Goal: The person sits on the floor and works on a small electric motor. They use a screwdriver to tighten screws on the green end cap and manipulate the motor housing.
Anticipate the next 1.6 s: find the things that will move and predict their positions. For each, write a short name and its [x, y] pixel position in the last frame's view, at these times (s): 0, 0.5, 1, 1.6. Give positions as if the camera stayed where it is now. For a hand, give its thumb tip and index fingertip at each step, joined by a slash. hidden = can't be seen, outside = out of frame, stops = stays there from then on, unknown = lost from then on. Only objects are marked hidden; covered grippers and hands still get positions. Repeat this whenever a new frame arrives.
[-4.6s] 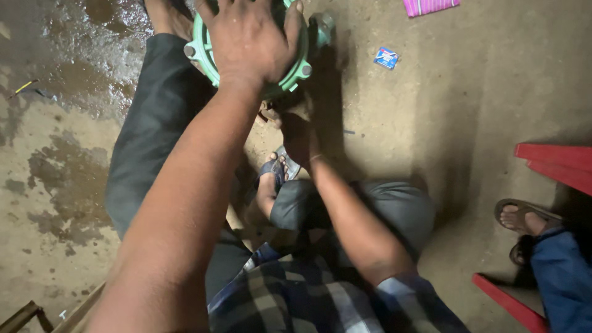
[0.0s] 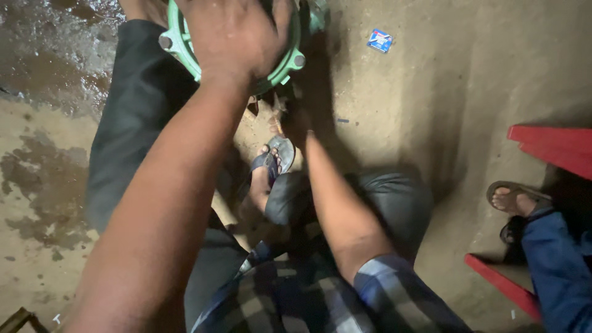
flat metal tool with yellow handle: [278, 113] [271, 111] [313, 94] [321, 74]
right hand: [271, 102]/[272, 106] [270, 106]/[265, 112] [306, 89]/[301, 83] [318, 75]/[315, 69]

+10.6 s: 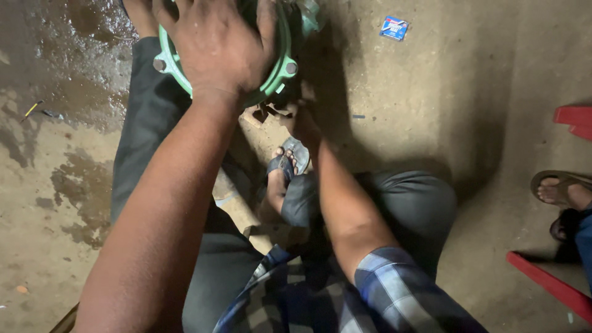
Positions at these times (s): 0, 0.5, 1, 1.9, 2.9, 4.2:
right hand: [268, 113]/[270, 101] [267, 110]/[269, 92] [265, 112]/[262, 106] [268, 107]/[275, 80] [274, 99]/[271, 88] outside

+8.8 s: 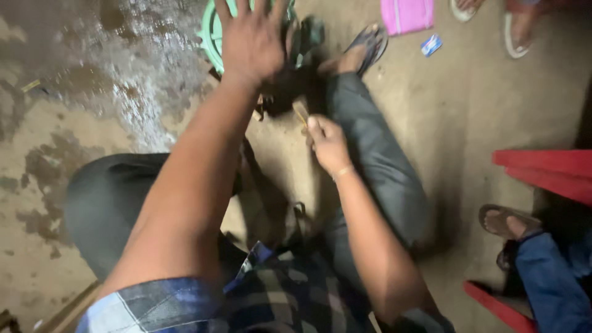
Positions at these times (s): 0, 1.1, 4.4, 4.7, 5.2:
flat metal tool with yellow handle: [303, 118] [331, 133] [322, 100] [281, 117] [286, 128]
left hand: [295, 30]/outside outside unknown
right hand: [310, 124]/[304, 132] [324, 137]/[329, 124] [313, 107]/[315, 88] [284, 122]/[289, 111] [289, 124]/[287, 115]

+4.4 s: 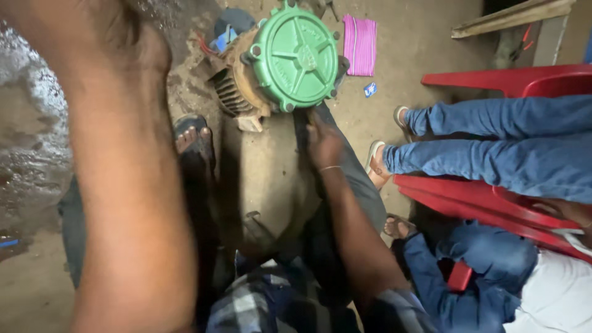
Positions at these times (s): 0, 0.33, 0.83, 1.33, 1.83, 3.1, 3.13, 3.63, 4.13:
flat metal tool with yellow handle: [312, 120] [272, 129] [274, 140] [300, 164] [400, 216] [400, 213] stops
right hand: [302, 125]/[306, 108] [275, 134]/[278, 124] [279, 136]/[276, 128] [300, 172]/[292, 155] [397, 225]/[403, 206] stops

